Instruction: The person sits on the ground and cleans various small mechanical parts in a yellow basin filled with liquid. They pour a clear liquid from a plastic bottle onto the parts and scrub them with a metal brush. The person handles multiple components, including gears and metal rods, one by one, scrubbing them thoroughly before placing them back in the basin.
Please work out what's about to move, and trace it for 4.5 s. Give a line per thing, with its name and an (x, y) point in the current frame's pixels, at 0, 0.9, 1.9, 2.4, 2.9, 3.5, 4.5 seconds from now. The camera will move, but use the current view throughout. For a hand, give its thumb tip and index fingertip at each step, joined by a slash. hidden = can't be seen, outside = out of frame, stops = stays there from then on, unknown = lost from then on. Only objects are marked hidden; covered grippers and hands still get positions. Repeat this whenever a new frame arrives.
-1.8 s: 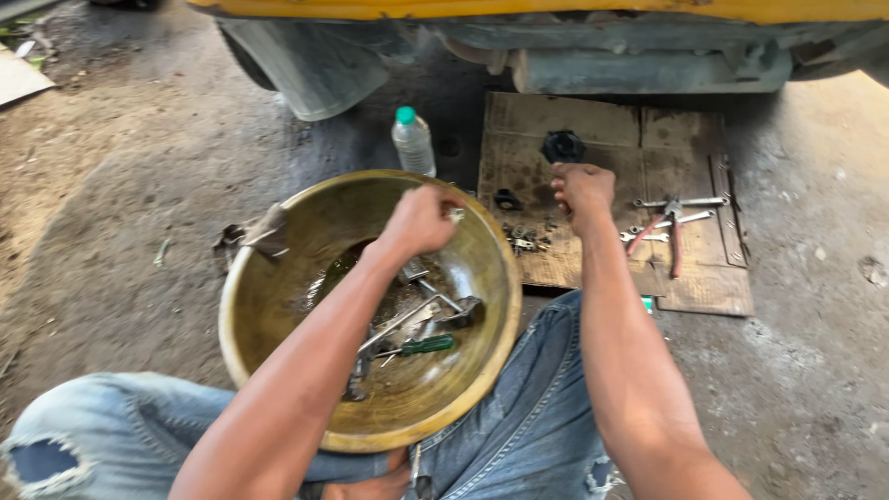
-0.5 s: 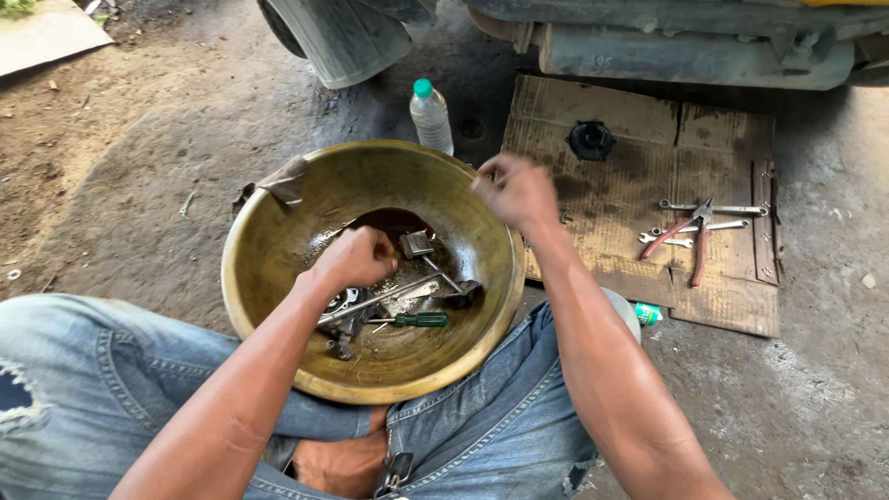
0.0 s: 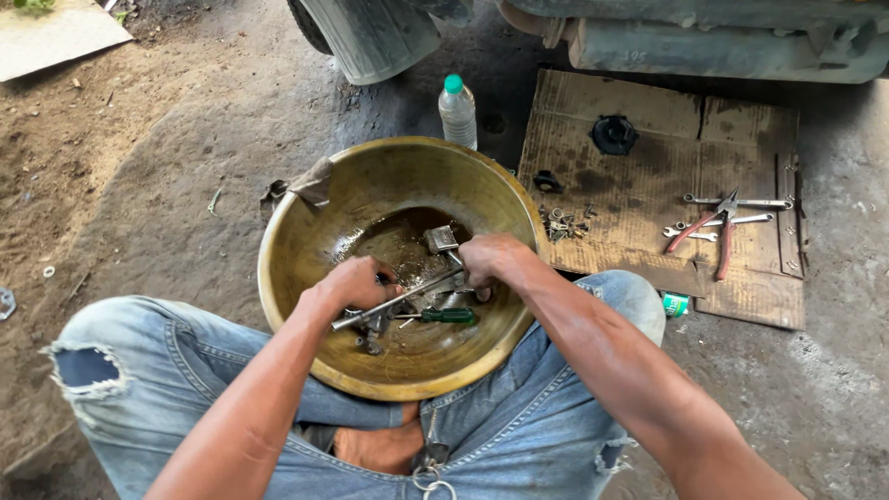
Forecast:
round metal housing cover: (381, 282) (345, 237) (362, 251) (357, 249) (358, 247) (355, 245) (345, 244)
short brush with metal ferrule: (440, 240) (419, 209) (374, 228) (366, 235) (371, 231) (362, 244) (376, 250)
T-handle socket wrench: (399, 299) (304, 253) stops
left hand: (399, 293)/(390, 282) (318, 200)/(359, 214) (358, 223)/(377, 224) (356, 224)/(364, 234) (355, 220)/(366, 226) (353, 223)/(372, 228) (335, 229)/(361, 220)
right hand: (484, 294)/(486, 280) (413, 209)/(426, 196) (360, 244)/(377, 232) (354, 247)/(372, 239) (359, 243)/(377, 237) (354, 254)/(370, 247) (362, 257)/(373, 245)

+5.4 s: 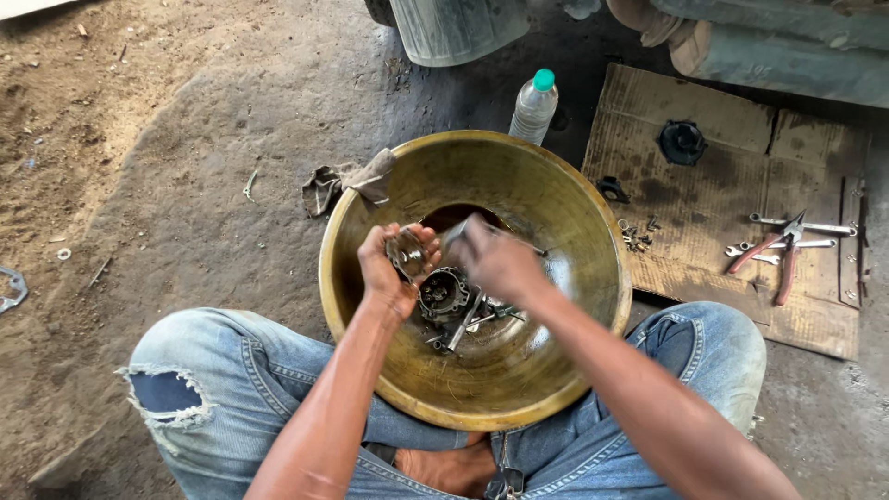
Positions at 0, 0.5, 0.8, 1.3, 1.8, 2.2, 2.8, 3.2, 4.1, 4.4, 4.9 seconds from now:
round metal housing cover: (407, 253) (409, 261) (431, 252) (427, 260) (435, 268) (439, 275) (435, 273) (424, 271) (437, 266) (428, 261) (421, 259)
short brush with metal ferrule: (457, 235) (469, 211) (476, 239) (455, 251) (450, 252) (453, 259) (449, 252) (441, 264) (465, 264) (459, 263) (484, 207)
left hand: (393, 228)/(418, 228) (402, 211)/(422, 234) (430, 224)/(432, 234) (420, 230)/(437, 231) (428, 236)/(446, 247) (436, 242)/(452, 257) (425, 242)/(441, 249) (414, 233)/(431, 240) (428, 234)/(446, 242) (424, 234)/(443, 240) (407, 228)/(424, 222)
right hand: (457, 245)/(465, 237) (477, 221)/(486, 210) (466, 245)/(474, 245) (447, 258)/(454, 244) (451, 262)/(454, 252) (455, 267)/(466, 263) (455, 261)/(463, 260) (442, 275)/(451, 259) (453, 272)/(453, 272) (449, 267)/(450, 269) (488, 218)/(496, 209)

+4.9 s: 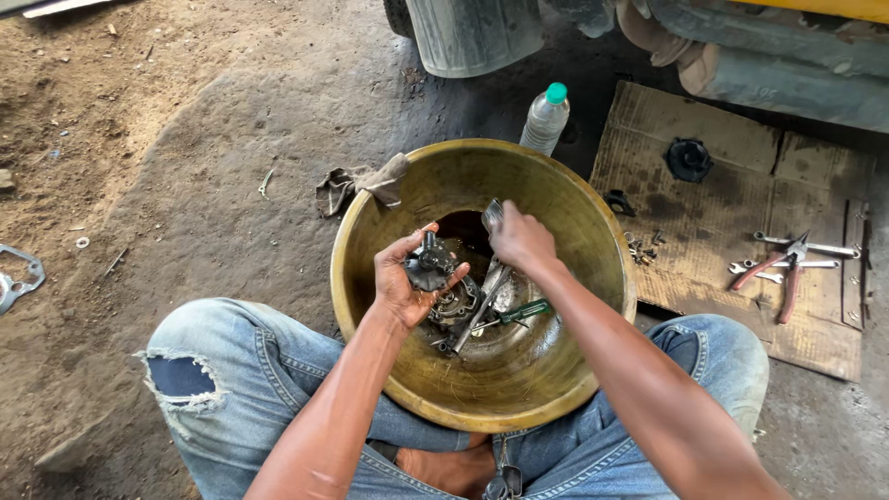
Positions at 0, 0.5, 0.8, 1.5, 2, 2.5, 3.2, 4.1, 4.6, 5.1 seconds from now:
round metal housing cover: (431, 264) (433, 256) (435, 265) (425, 262) (429, 265) (436, 270) (440, 276) (405, 268) (409, 269) (419, 254)
short brush with metal ferrule: (493, 217) (491, 234) (443, 255) (501, 257) hidden hidden hidden hidden hidden hidden
flat steel scraper blade: (492, 279) (492, 279) (492, 279) (492, 279) (492, 279) (489, 317) (531, 331) (460, 236) (443, 213) (482, 356)
left hand: (418, 232)/(435, 228) (420, 229)/(449, 241) (429, 230)/(457, 245) (418, 227)/(435, 233) (421, 235)/(439, 240) (451, 263)/(439, 242) (454, 259)/(455, 249) (407, 240)/(409, 243) (411, 235)/(415, 237) (445, 237)/(448, 245)
right hand: (496, 227)/(504, 219) (487, 241)/(511, 214) (441, 275)/(454, 263) (525, 278)/(505, 260) (503, 269)/(506, 259) (494, 268)/(503, 268) (535, 208)/(538, 201) (470, 235)/(455, 219) (506, 230)/(485, 211) (483, 296)/(478, 283)

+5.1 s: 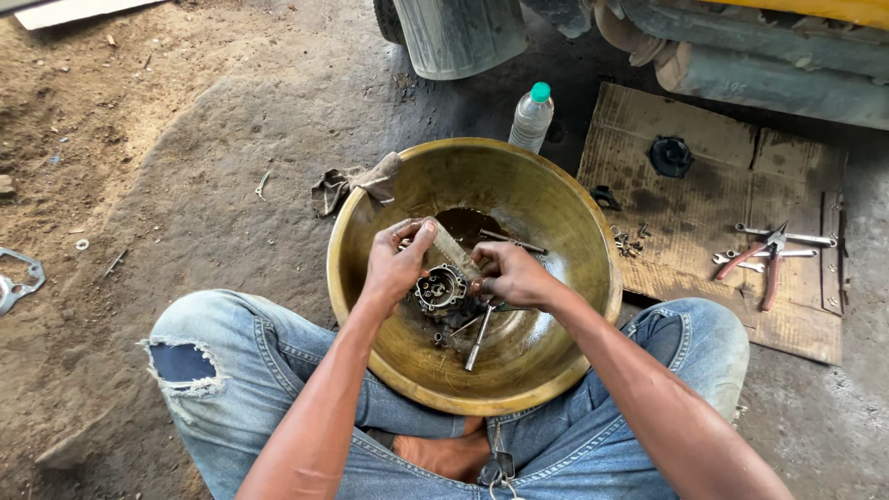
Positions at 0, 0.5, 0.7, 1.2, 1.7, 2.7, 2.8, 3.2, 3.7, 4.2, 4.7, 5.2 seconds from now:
round metal housing cover: (410, 244) (412, 248) (400, 244) (367, 234) (398, 244) (438, 269) stops
flat steel scraper blade: (450, 247) (457, 264) (449, 252) (433, 238) (446, 250) (470, 231) (490, 219) (480, 230) (487, 226) (488, 224) (470, 237) (470, 239)
left hand: (435, 227)/(438, 236) (435, 231)/(441, 235) (423, 223)/(428, 230) (394, 212)/(400, 217) (412, 221)/(424, 227) (427, 238)/(445, 235) (427, 239)/(444, 235) (430, 241)/(444, 237) (434, 242)/(447, 238) (434, 238)/(448, 235) (436, 242)/(447, 242) (436, 239)/(454, 240)
right hand: (473, 285)/(468, 273) (447, 261)/(445, 272) (457, 275)/(455, 284) (507, 274)/(493, 269) (458, 283)/(455, 274) (437, 261)/(437, 262) (449, 245)/(447, 247) (449, 251)/(449, 252) (452, 252)/(451, 254) (454, 254)/(452, 255) (446, 264)/(443, 255) (450, 265)/(450, 262)

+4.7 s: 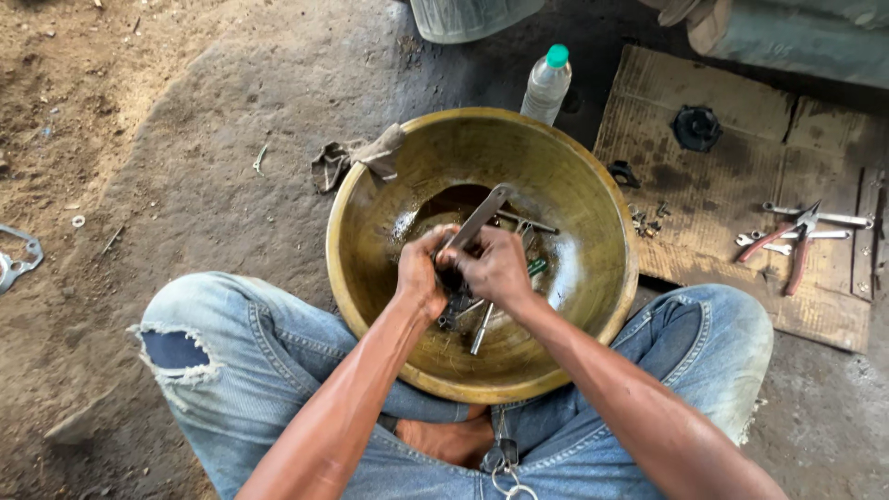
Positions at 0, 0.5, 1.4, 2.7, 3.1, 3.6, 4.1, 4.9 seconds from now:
flat steel scraper blade: (476, 221) (476, 224) (502, 205) (493, 214) (500, 207) (495, 211) (496, 211) (491, 226)
left hand: (440, 225)/(452, 226) (441, 223)/(459, 224) (439, 219)/(453, 230) (436, 230)/(454, 232) (440, 233)/(457, 235) (435, 232)/(453, 237) (432, 238)/(447, 243) (429, 235)/(457, 227)
right hand: (451, 249)/(448, 239) (455, 250)/(455, 246) (458, 228)/(460, 231) (462, 234)/(458, 238) (461, 233)/(460, 233) (459, 239)/(457, 239) (455, 236)/(456, 237) (457, 244)/(452, 243)

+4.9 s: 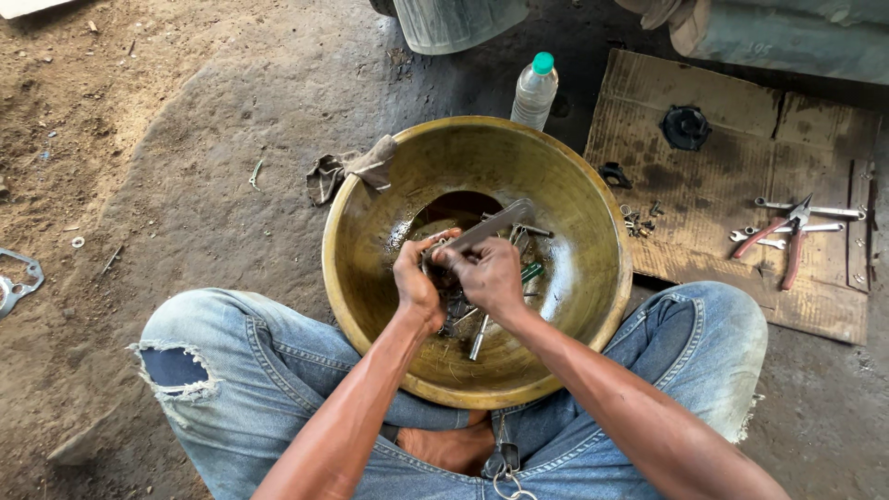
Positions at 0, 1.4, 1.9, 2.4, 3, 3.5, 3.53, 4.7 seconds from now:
flat steel scraper blade: (485, 229) (463, 251) (497, 222) (481, 236) (480, 237) (476, 232) stops
left hand: (424, 241)/(451, 232) (423, 231)/(451, 231) (426, 220)/(458, 230) (426, 237)/(450, 238) stops

